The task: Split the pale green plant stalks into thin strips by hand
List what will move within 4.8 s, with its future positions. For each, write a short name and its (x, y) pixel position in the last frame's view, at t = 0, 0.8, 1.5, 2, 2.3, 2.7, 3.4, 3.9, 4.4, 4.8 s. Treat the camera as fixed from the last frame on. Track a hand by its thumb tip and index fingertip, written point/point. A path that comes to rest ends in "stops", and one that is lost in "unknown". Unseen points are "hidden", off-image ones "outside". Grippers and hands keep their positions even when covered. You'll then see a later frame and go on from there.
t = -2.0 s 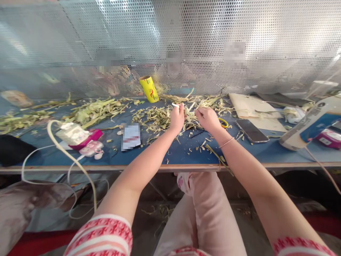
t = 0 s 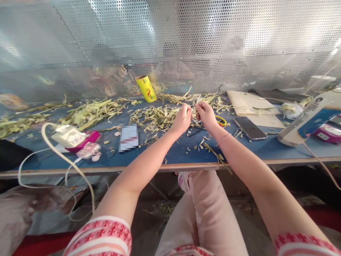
pale green plant stalk: (191, 107) (181, 108) (194, 108) (194, 107) (194, 108) (193, 109) (191, 108) (192, 116) (192, 108) (194, 106)
left hand: (192, 110)/(190, 113) (186, 102)/(185, 109) (197, 110)/(190, 113) (193, 111)/(192, 110) (190, 112)/(191, 110) (189, 111)/(190, 109) (192, 107)/(192, 107) stops
right hand: (194, 104)/(196, 107) (193, 103)/(196, 108) (194, 104)/(195, 109) (194, 104)/(197, 108) (194, 113)/(196, 111) (193, 113)/(194, 116) (191, 116)/(195, 116) (190, 105)/(195, 111) (194, 106)/(197, 111) (196, 102)/(199, 108)

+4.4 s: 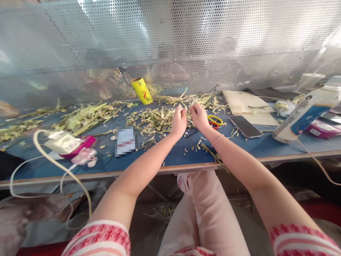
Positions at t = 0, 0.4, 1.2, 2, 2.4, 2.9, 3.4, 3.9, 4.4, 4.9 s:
pale green plant stalk: (188, 110) (191, 107) (192, 115) (190, 109) (189, 109) (188, 108) (188, 108) (184, 104) (186, 107) (187, 108)
left hand: (188, 107)/(185, 113) (188, 107)/(187, 113) (187, 113)/(190, 111) (189, 111)/(187, 111) (188, 111)/(187, 111) (187, 108)/(183, 110) (190, 109)/(185, 106) (191, 110)/(188, 102) (192, 111)/(188, 109) (191, 112)/(189, 110)

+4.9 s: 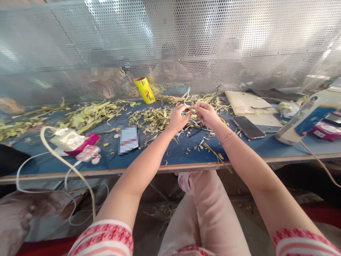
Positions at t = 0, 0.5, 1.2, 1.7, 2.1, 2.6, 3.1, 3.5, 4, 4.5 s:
right hand: (192, 106)/(196, 108) (192, 105)/(196, 108) (191, 106)/(194, 111) (188, 109)/(192, 112) (189, 109)/(193, 112) (192, 109)/(194, 111) (190, 110)/(191, 111) (192, 109)/(194, 111) (195, 108)/(195, 110) (195, 113)/(193, 114)

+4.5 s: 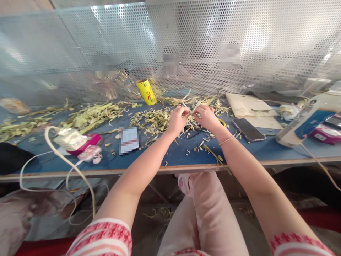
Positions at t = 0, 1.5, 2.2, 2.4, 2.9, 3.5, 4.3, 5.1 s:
left hand: (187, 115)/(189, 114) (193, 114)/(189, 111) (189, 114)/(188, 112) (189, 112)/(187, 112) (186, 104)/(183, 114) (178, 100)/(185, 115) (182, 106)/(183, 111) (192, 110)/(191, 116)
right hand: (195, 115)/(193, 116) (198, 109)/(203, 110) (190, 114)/(192, 114) (191, 116)/(195, 118) (188, 118)/(194, 119) (191, 114)/(193, 118) (187, 118)/(186, 121) (191, 111)/(192, 103)

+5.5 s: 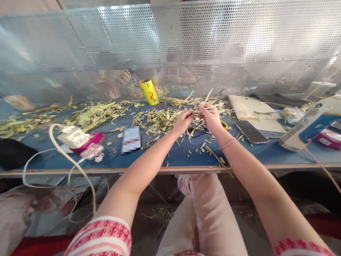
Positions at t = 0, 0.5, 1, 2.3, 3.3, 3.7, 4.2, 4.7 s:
pale green plant stalk: (198, 110) (196, 108) (177, 102) (194, 115) (186, 110) (191, 113) (193, 112) (195, 113)
left hand: (194, 115)/(196, 118) (188, 106)/(192, 113) (183, 102)/(186, 112) (193, 115)/(192, 118) (185, 103)/(188, 111) (193, 108)/(192, 116) (198, 113)/(193, 120) (200, 114)/(194, 121)
right hand: (197, 105)/(197, 110) (208, 99)/(199, 103) (197, 109)/(197, 102) (192, 116)/(188, 109) (189, 120)/(186, 118) (192, 110)/(196, 114) (192, 108)/(198, 114) (200, 102)/(201, 109)

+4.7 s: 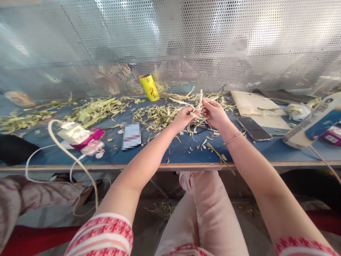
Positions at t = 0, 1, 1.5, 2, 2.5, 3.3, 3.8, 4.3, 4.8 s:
left hand: (201, 110)/(195, 117) (199, 119)/(197, 121) (205, 125)/(198, 125) (201, 118)/(193, 121) (199, 111)/(193, 116) (199, 116)/(198, 115) (201, 116)/(199, 113) (201, 117)/(193, 110) (199, 118)/(194, 114)
right hand: (201, 98)/(202, 104) (196, 106)/(197, 108) (205, 97)/(204, 102) (209, 94)/(204, 100) (210, 95)/(207, 100) (194, 110)/(192, 109) (193, 109)/(193, 109) (193, 111)/(198, 105) (192, 112)/(196, 109)

